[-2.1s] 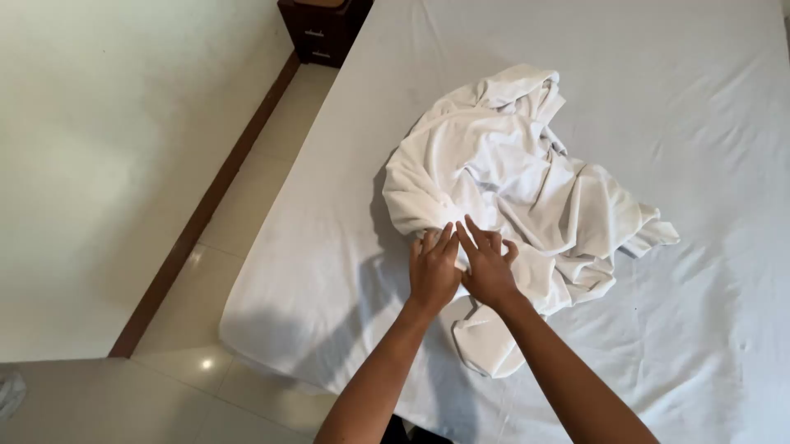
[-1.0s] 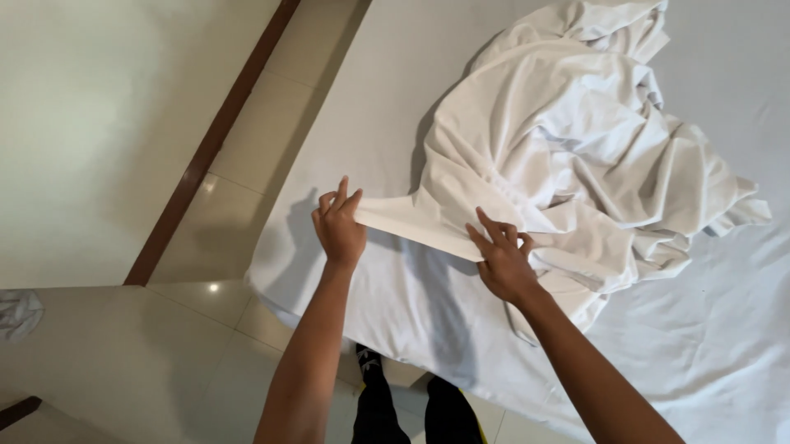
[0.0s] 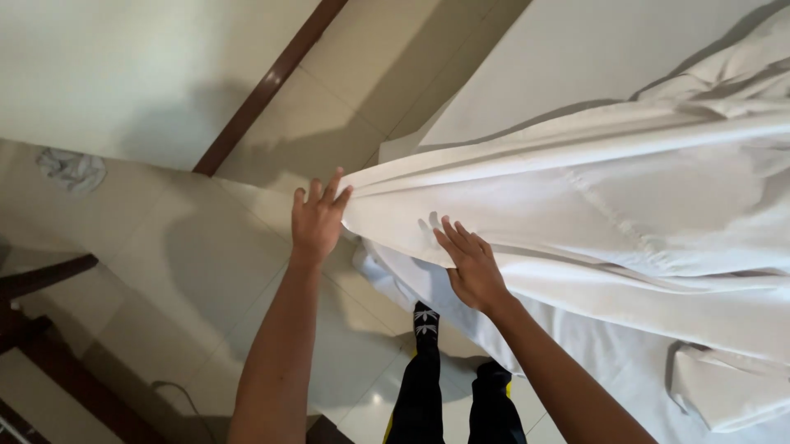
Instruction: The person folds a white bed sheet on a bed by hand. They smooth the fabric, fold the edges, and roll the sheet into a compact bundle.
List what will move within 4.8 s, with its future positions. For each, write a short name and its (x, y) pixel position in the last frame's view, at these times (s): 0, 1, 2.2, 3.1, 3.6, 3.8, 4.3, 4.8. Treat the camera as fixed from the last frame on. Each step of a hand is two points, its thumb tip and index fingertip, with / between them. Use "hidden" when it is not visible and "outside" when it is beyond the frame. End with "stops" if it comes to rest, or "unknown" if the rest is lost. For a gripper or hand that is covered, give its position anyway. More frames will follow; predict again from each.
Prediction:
white bed sheet: (630, 203) (596, 212) (609, 187) (620, 193) (626, 204) (618, 209) (613, 207) (619, 194)
left hand: (334, 210)/(349, 189) (401, 273)/(404, 241) (417, 297)/(437, 265) (468, 303)/(492, 270) (480, 307)/(503, 272) (485, 303)/(502, 273) (488, 300)/(502, 268) (494, 273)/(512, 241)
right hand: (456, 267)/(436, 229) (440, 268)/(416, 241) (518, 287)/(496, 242) (497, 312)/(501, 269) (511, 310)/(546, 269) (508, 311)/(544, 272) (504, 307)/(544, 265) (519, 284)/(547, 239)

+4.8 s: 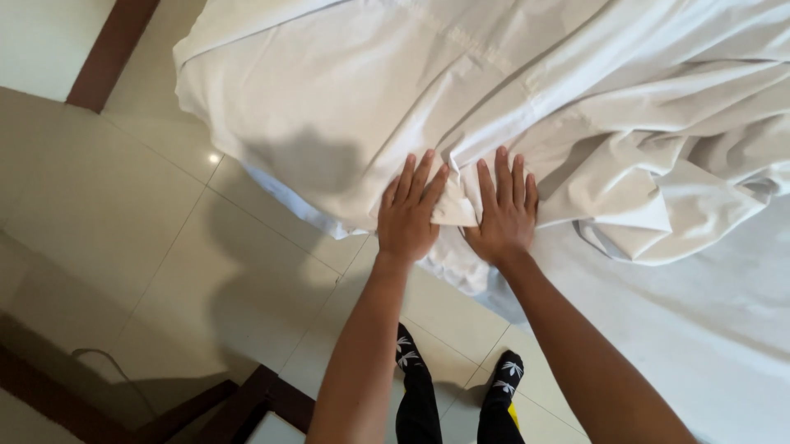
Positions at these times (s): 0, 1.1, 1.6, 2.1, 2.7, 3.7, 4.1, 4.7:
white bed sheet: (543, 92) (511, 83) (486, 83) (453, 94) (441, 86) (436, 117) (433, 120) (437, 129)
left hand: (435, 205)/(446, 166) (424, 269)/(439, 234) (406, 284)/(413, 250) (462, 288)/(457, 240) (533, 205)/(523, 140) (528, 220)/(510, 185) (518, 223)/(506, 188) (520, 233)/(505, 189)
right hand: (464, 211)/(483, 158) (470, 255)/(458, 219) (525, 251)/(490, 218) (515, 269)/(515, 217) (573, 191)/(601, 135) (568, 186)/(540, 111) (560, 193)/(534, 119) (562, 185)/(538, 120)

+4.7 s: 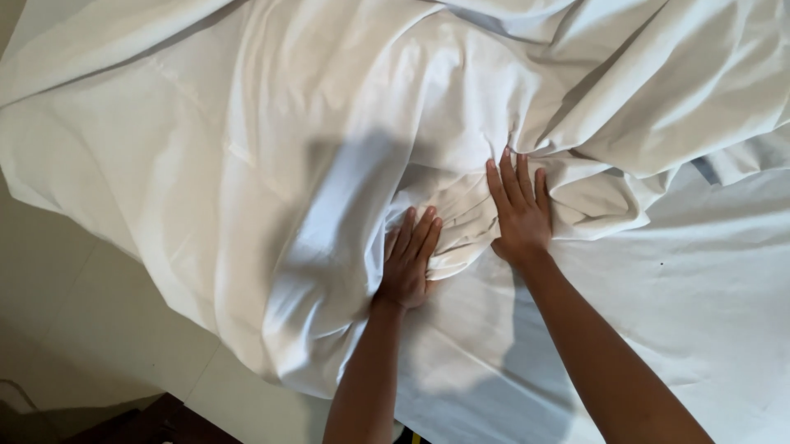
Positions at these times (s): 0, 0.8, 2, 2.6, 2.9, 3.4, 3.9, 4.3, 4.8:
white bed sheet: (389, 136) (405, 109) (465, 116) (454, 107) (454, 112) (441, 108) (474, 153) (482, 181) (468, 198)
left hand: (441, 269)/(436, 219) (453, 288)/(476, 252) (549, 319)/(561, 313) (524, 278)/(539, 261) (545, 273)/(547, 262) (576, 336)/(585, 332) outside outside outside
right hand: (499, 233)/(490, 160) (549, 252)/(542, 207) (617, 335)/(651, 300) (544, 297)/(582, 246) (526, 292)/(572, 241) (586, 325)/(625, 286) (645, 402)/(722, 391) (624, 423)/(696, 404) outside

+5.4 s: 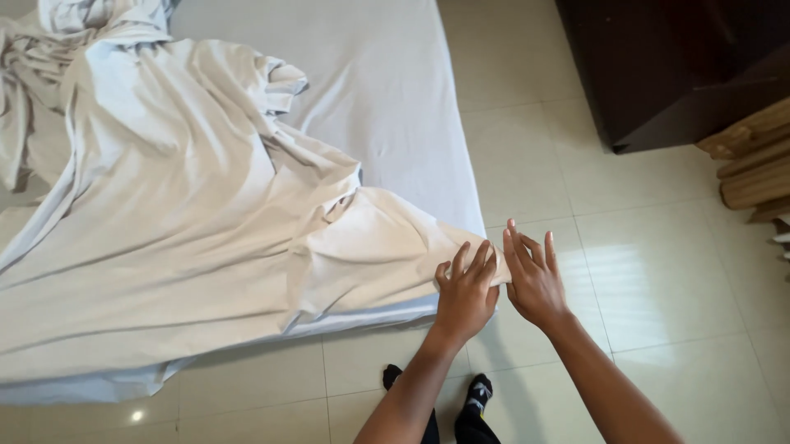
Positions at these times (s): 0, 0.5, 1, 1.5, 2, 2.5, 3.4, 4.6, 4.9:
white bed sheet: (185, 197) (201, 204) (198, 224) (218, 228) (247, 230) (226, 235) (269, 225) (275, 218) (297, 220)
left hand: (492, 285)/(494, 255) (484, 291)/(490, 278) (468, 332)/(479, 316) (508, 312)/(516, 299) (550, 315)/(558, 285) (503, 350)/(526, 327) (557, 325)/(554, 279) (553, 323)/(571, 298) (582, 310)/(575, 280)
right hand: (517, 271)/(509, 231) (495, 281)/(487, 239) (455, 279)/(442, 248) (551, 273)/(530, 248) (569, 299)/(562, 264) (509, 290)/(484, 264) (619, 277)/(595, 255) (544, 274)/(548, 239) (591, 277)/(575, 247)

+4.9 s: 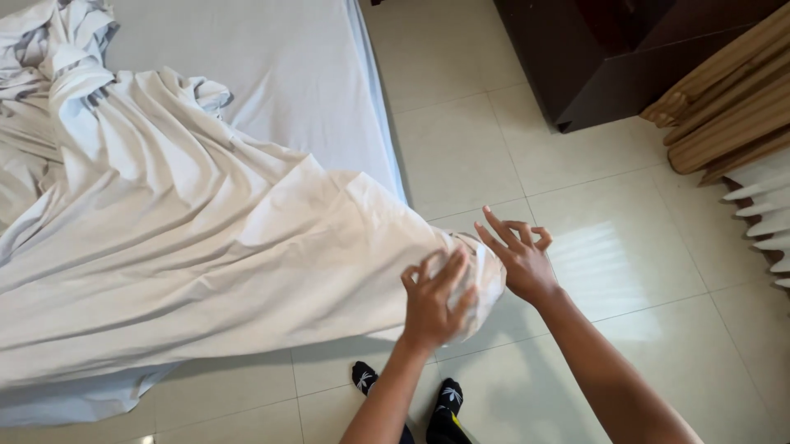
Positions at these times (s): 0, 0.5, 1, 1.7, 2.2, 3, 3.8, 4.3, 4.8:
white bed sheet: (185, 228) (198, 218) (203, 210) (200, 208) stops
left hand: (472, 285)/(466, 257) (464, 246)/(463, 238) (481, 229)/(483, 227) (452, 219)/(454, 216) (432, 210)/(440, 201) (391, 202)/(396, 182) (413, 194)/(414, 180) (432, 192)/(430, 174) (457, 209)/(464, 196)
right hand: (500, 256)/(477, 228) (516, 260)/(476, 239) (485, 296)/(497, 211) (498, 251)/(499, 236) (482, 253)/(503, 225) (514, 251)/(512, 243) (493, 236)/(488, 217) (493, 250)/(503, 223) (488, 223)/(484, 210)

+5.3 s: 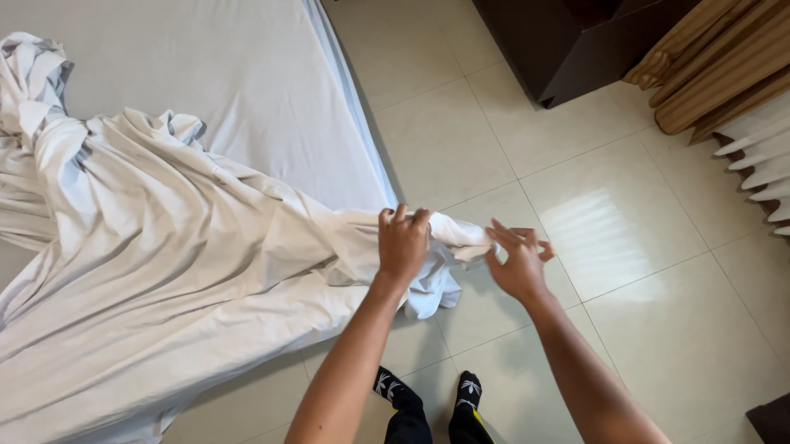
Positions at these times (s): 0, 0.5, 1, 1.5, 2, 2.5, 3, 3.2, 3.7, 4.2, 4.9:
white bed sheet: (173, 247) (173, 248) (168, 239) (184, 247) (188, 253) (163, 269) stops
left hand: (423, 223)/(427, 213) (427, 232)/(430, 232) (335, 208)/(344, 205) (351, 194)/(355, 182) (384, 208)/(371, 185) (331, 253)/(306, 230) (225, 349)/(191, 331) (194, 377)/(159, 360) (179, 363)/(142, 343) (208, 305)/(164, 288) (203, 223)/(158, 209)
right hand: (489, 254)/(488, 231) (471, 248)/(461, 231) (488, 241)/(484, 226) (512, 218)/(506, 205) (504, 198)/(492, 172) (467, 187)/(451, 157) (389, 214)/(366, 180) (374, 218)/(348, 182) (377, 178)/(356, 139) (402, 136)/(379, 94) (376, 62)/(352, 20)

